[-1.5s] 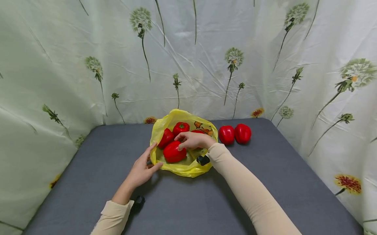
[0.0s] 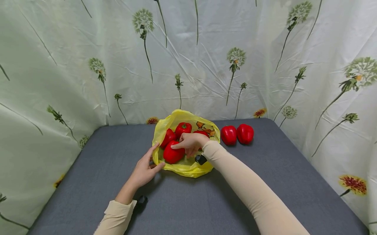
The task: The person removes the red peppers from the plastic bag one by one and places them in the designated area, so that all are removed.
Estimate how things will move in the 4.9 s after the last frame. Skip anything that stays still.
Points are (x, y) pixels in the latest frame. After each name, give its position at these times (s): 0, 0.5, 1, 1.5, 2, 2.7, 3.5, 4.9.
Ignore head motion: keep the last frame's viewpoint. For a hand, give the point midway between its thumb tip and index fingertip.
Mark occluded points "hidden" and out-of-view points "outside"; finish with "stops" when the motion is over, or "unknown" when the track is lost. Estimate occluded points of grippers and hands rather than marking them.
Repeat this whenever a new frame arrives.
red bell pepper: (174, 153) (172, 152) (173, 152) (177, 151) (179, 148) (186, 141) (199, 135) (230, 123)
right hand: (175, 148) (174, 149) (174, 149) (176, 148) (178, 142) (185, 135) (196, 128) (231, 117)

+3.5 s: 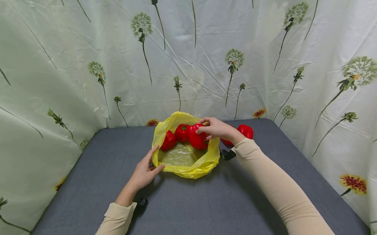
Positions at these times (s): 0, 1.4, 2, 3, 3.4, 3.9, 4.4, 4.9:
red bell pepper: (198, 136) (229, 124) (244, 127) (258, 130) (260, 131) (262, 132) (264, 133) (264, 137)
right hand: (195, 129) (230, 118) (247, 119) (260, 123) (262, 125) (264, 127) (267, 128) (268, 131)

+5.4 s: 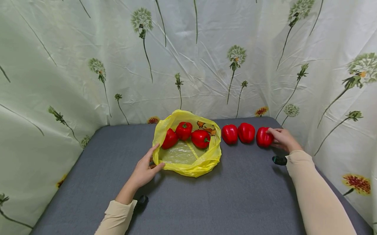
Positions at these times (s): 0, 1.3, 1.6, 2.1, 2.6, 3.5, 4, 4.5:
right hand: (267, 131) (269, 125) (263, 116) (233, 111) (198, 121) (171, 135) (168, 135) (167, 136)

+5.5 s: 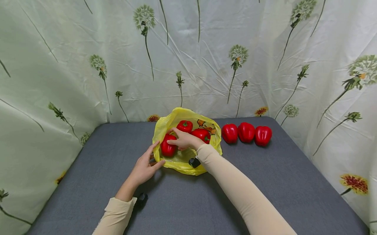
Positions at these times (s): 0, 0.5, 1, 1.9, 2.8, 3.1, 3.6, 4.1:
red bell pepper: (168, 145) (170, 148) (170, 148) (175, 146) (178, 142) (181, 140) (193, 137) (211, 138)
right hand: (165, 138) (166, 141) (167, 141) (173, 140) (177, 137) (181, 135) (193, 132) (212, 131)

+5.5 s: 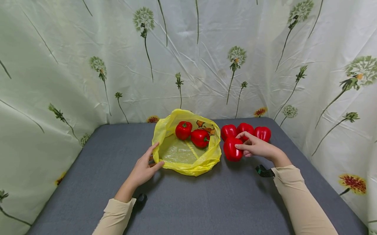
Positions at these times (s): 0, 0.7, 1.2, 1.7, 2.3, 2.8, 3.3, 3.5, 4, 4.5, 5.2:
right hand: (235, 145) (236, 145) (236, 146) (237, 147) (236, 146) (240, 135) (214, 130) (201, 133) (188, 134) (188, 135) (186, 138)

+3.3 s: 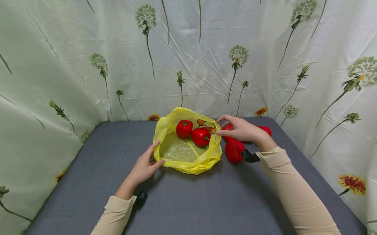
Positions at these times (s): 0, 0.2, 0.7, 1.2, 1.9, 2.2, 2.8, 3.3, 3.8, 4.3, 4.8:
red bell pepper: (201, 137) (201, 137) (200, 137) (201, 137) (196, 140) (194, 141) (190, 145) (190, 145) (188, 146) stops
right hand: (215, 129) (202, 132) (189, 133) (189, 133) (187, 136) (186, 138) (181, 141) (188, 139) (187, 140) (184, 140) (190, 138)

